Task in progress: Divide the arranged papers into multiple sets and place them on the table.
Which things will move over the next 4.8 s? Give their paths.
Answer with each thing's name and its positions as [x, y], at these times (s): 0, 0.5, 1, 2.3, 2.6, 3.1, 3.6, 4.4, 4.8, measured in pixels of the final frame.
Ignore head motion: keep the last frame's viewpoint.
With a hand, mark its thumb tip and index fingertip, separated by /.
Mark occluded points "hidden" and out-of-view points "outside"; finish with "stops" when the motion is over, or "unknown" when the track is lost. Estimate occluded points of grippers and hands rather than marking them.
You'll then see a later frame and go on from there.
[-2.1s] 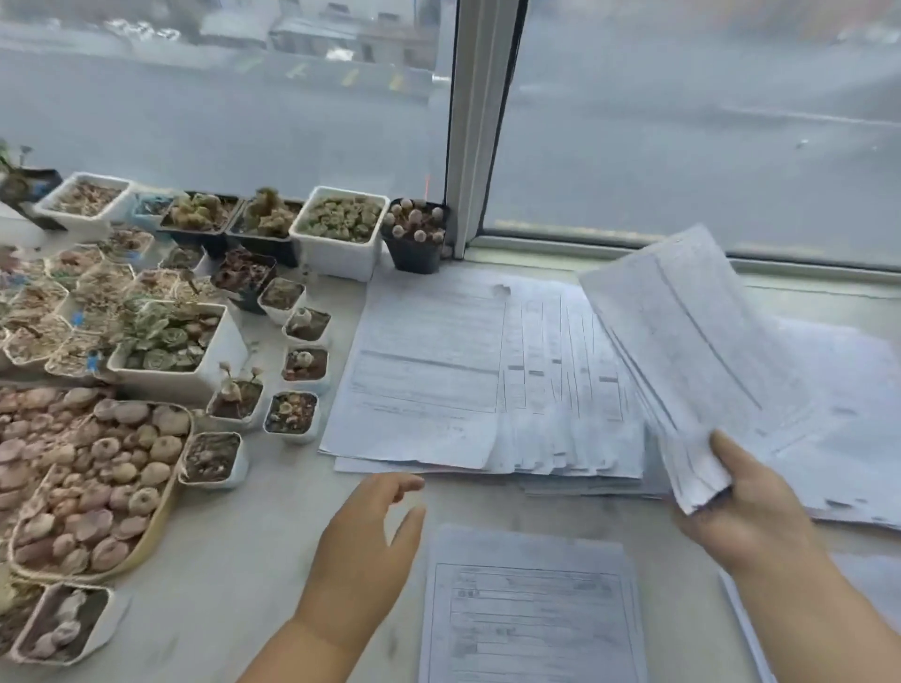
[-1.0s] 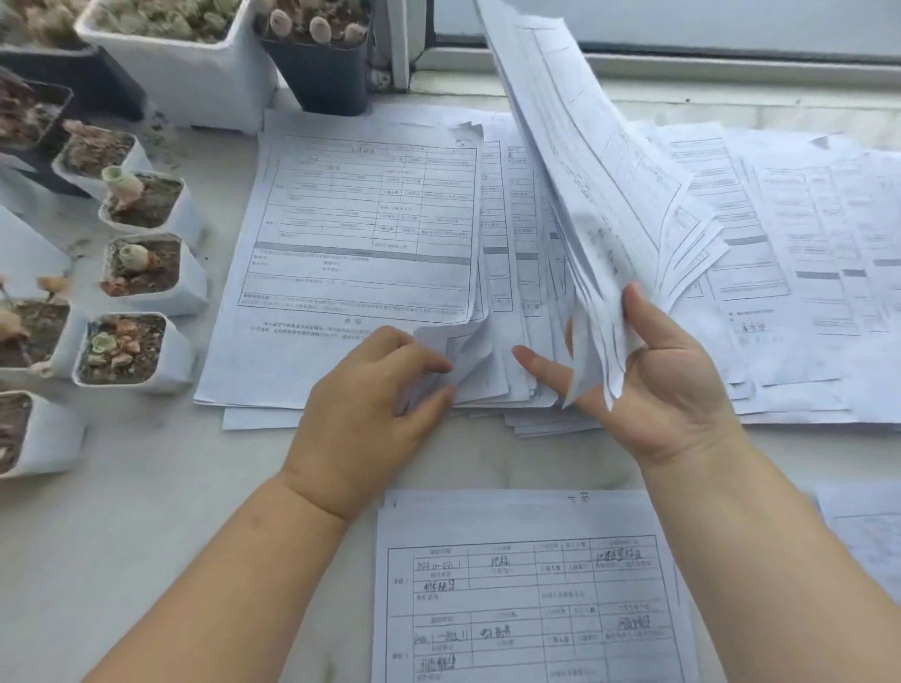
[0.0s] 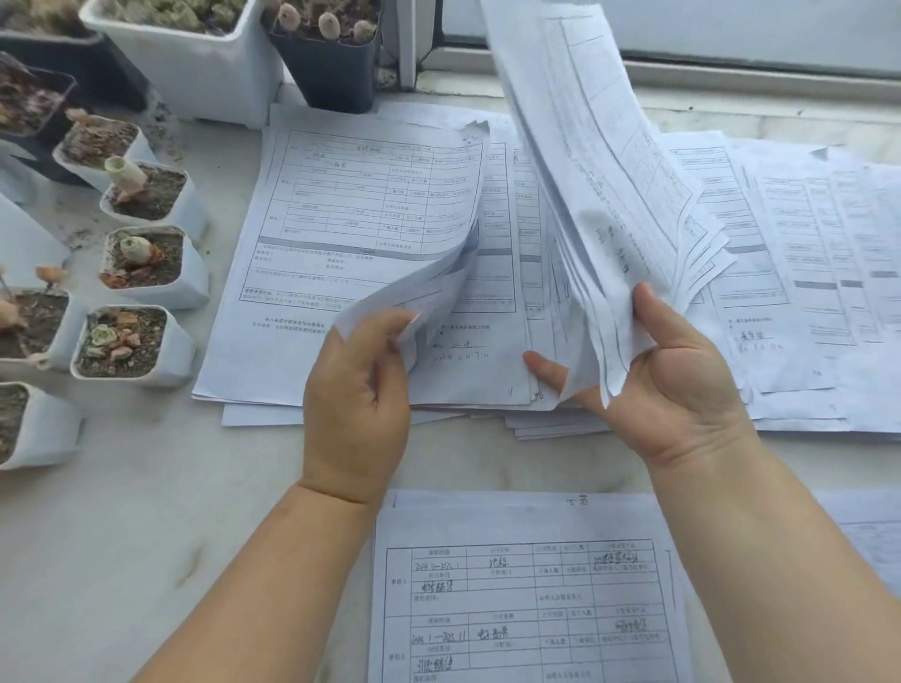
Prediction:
fanned bundle of printed forms: [608, 204] [514, 282] [490, 343] hidden hidden hidden hidden hidden hidden
thin set of filled-in forms: [529, 606] [529, 606] [529, 606] [529, 606] [484, 631] [483, 635] [480, 632] outside outside
left hand: [382, 342]/[409, 297] [199, 291]/[123, 266] [405, 329]/[365, 270] outside outside outside outside outside unknown
right hand: [626, 282]/[599, 271] [583, 304]/[573, 303] [516, 312]/[496, 276] outside outside outside outside outside unknown

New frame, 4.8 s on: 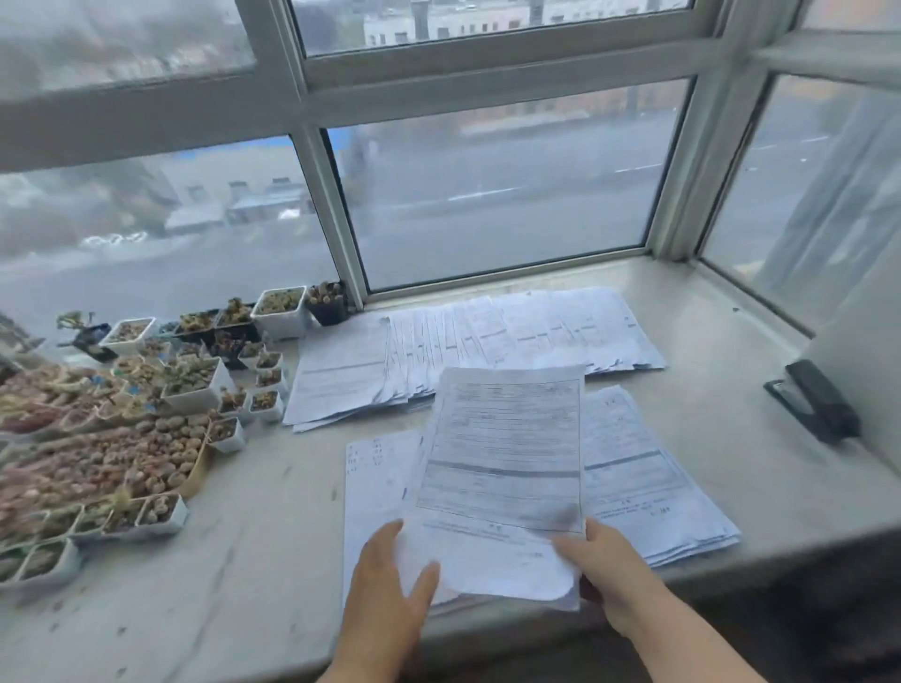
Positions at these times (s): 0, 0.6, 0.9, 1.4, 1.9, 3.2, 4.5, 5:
thin set of filled-in forms: [500, 482] [552, 423] [558, 345] [445, 320] [440, 318] [466, 320] hidden hidden
left hand: [431, 558]/[402, 517] [461, 445]/[463, 450] [425, 403]/[420, 385] [403, 406]/[395, 383] [387, 393]/[388, 385] [372, 386]/[358, 354] [395, 408]/[394, 392] [458, 582]/[455, 567]
right hand: [544, 550]/[535, 536] [572, 461]/[578, 461] [553, 367]/[549, 364] [447, 348]/[438, 345] [431, 351]/[426, 346] [441, 346]/[436, 341] [451, 378]/[444, 377] [510, 523]/[502, 521]

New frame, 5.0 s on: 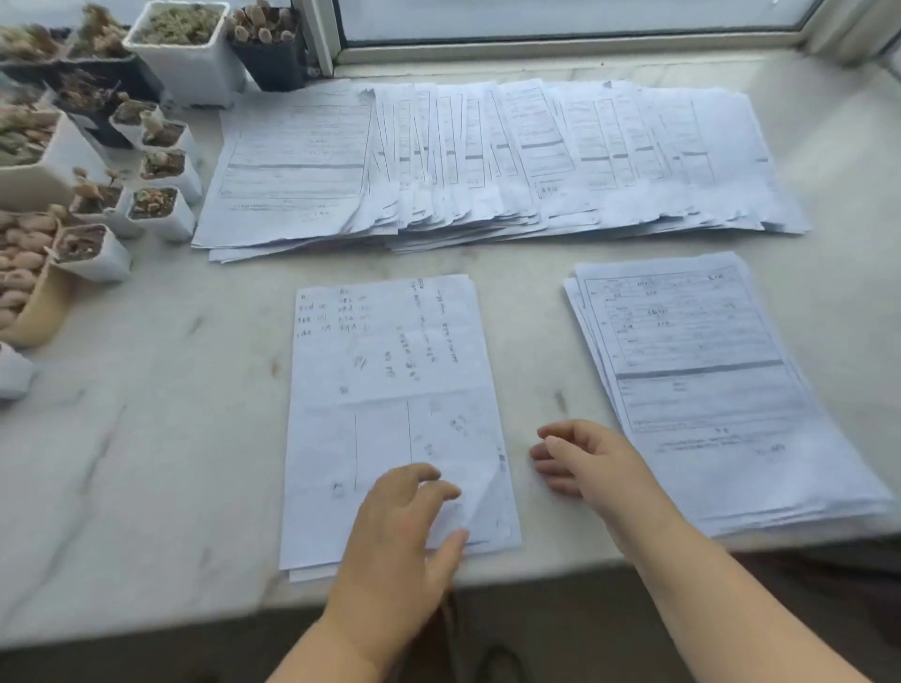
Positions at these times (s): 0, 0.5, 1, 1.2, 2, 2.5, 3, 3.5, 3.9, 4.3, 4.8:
sheets with handwritten notes and sketch: [394, 411] [394, 411] [393, 397] [397, 395] [626, 277] [801, 128] [760, 68] [721, 99] [725, 98] [728, 100] [737, 82]
left hand: [464, 532]/[458, 501] [458, 540]/[441, 512] [412, 516]/[412, 530] [447, 562]/[447, 541] [672, 324]/[636, 293] [703, 181]/[702, 146] [743, 223]/[742, 204] [750, 214]/[723, 211] [733, 189]/[735, 205] [720, 194]/[732, 190] [727, 201]/[721, 205]
right hand: [548, 444]/[535, 439] [541, 495]/[525, 494] [493, 434]/[487, 467] [470, 436]/[471, 445] [855, 374]/[818, 368] [893, 186]/[893, 170] [813, 141]/[817, 127] [778, 156]/[785, 138] [779, 155]/[784, 137] [777, 158]/[786, 139] [777, 147]/[790, 128]

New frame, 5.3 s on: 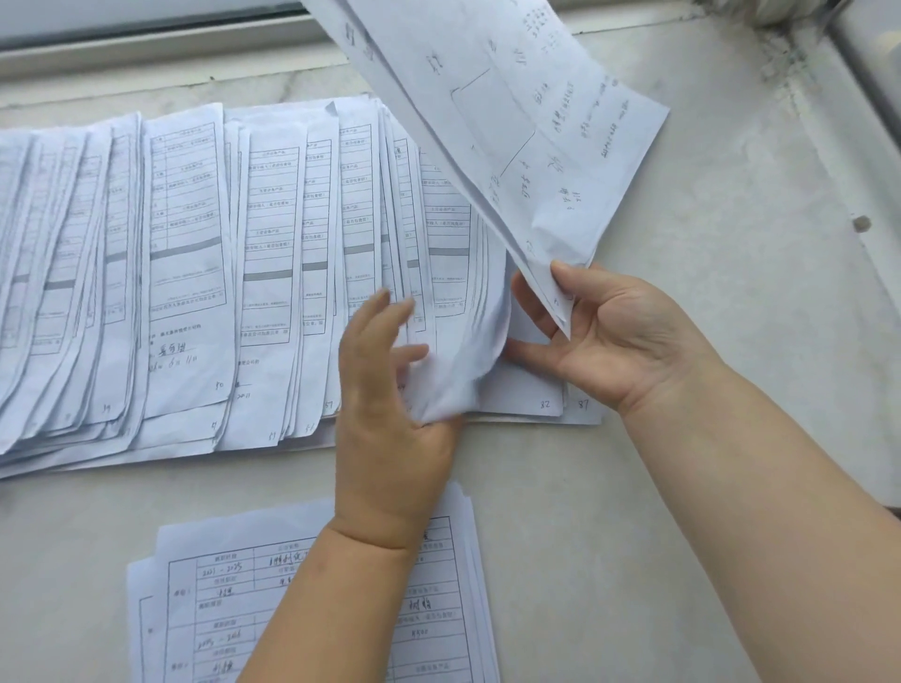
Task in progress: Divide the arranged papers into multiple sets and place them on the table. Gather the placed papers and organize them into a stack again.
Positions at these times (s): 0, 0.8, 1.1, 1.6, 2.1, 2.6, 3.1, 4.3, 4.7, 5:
sheets with handwritten notes and sketch: [507, 113] [402, 242] [473, 306] [518, 272] hidden hidden hidden hidden hidden hidden
small stack of printed forms: [401, 606] [401, 606] [401, 606] [401, 606] [401, 606] [427, 651] [329, 614] [456, 570] stops
large pile of overlapping printed forms: [204, 282] [204, 282] [204, 282] [204, 282] [204, 282] [204, 282] [204, 282] [204, 282] [204, 282] [223, 298]
left hand: [450, 382]/[418, 308] [168, 300]/[201, 322] [380, 327]/[398, 301] [443, 418]/[450, 352] [149, 678]/[132, 577] outside outside outside outside unknown
right hand: [537, 269]/[545, 245] [505, 319]/[501, 324] [523, 308]/[508, 329] [644, 327]/[621, 317] [545, 678]/[558, 622] outside outside [543, 682]/[568, 621] [590, 322]/[598, 339] [563, 286]/[586, 307]

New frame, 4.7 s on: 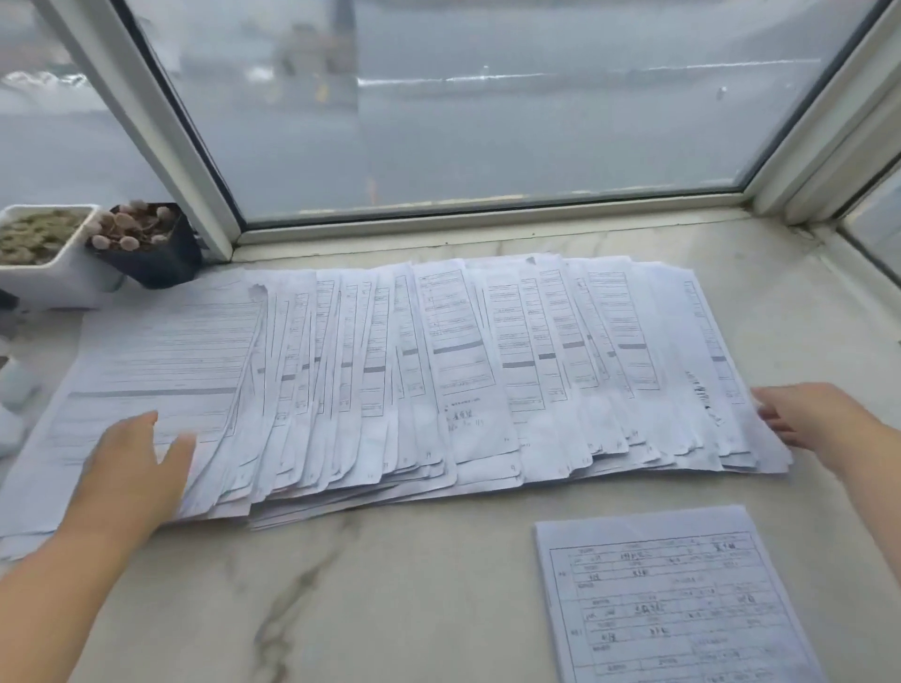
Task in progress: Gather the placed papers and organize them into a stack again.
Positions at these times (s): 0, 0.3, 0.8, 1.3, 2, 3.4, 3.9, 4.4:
large pile of overlapping printed forms: [387, 387] [397, 389] [311, 389] [235, 397] [284, 435] hidden [380, 572] [326, 670]
right hand: [750, 403]/[756, 415] [721, 378]/[739, 393] [533, 374]/[520, 361] [331, 366]/[325, 361] [285, 467]/[293, 425] unknown

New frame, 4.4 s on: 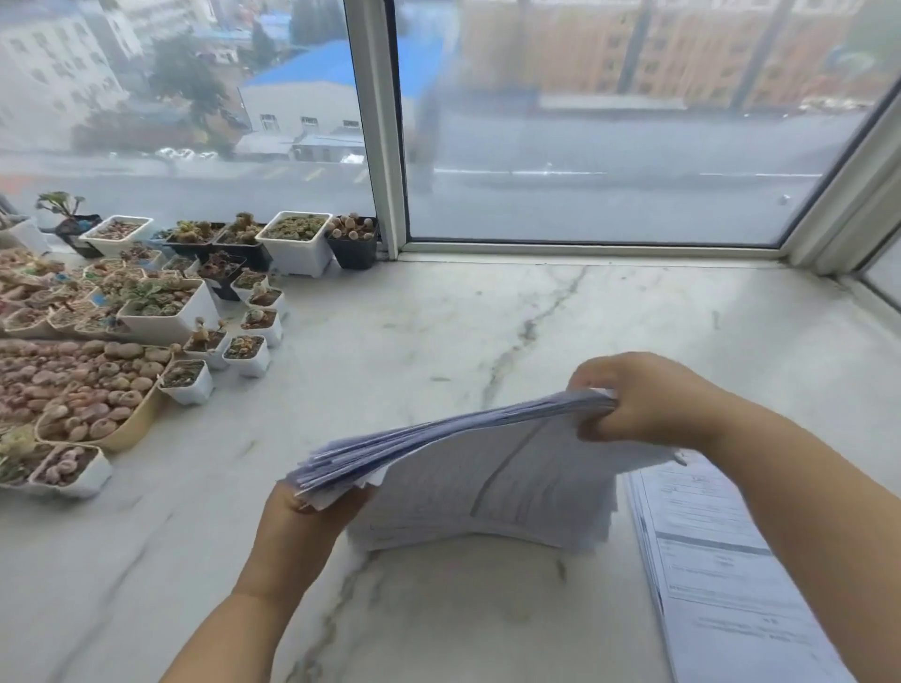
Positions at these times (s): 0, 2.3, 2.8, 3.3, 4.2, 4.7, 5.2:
large pile of overlapping printed forms: [479, 472] hidden hidden hidden [475, 476] [461, 453] [461, 462]

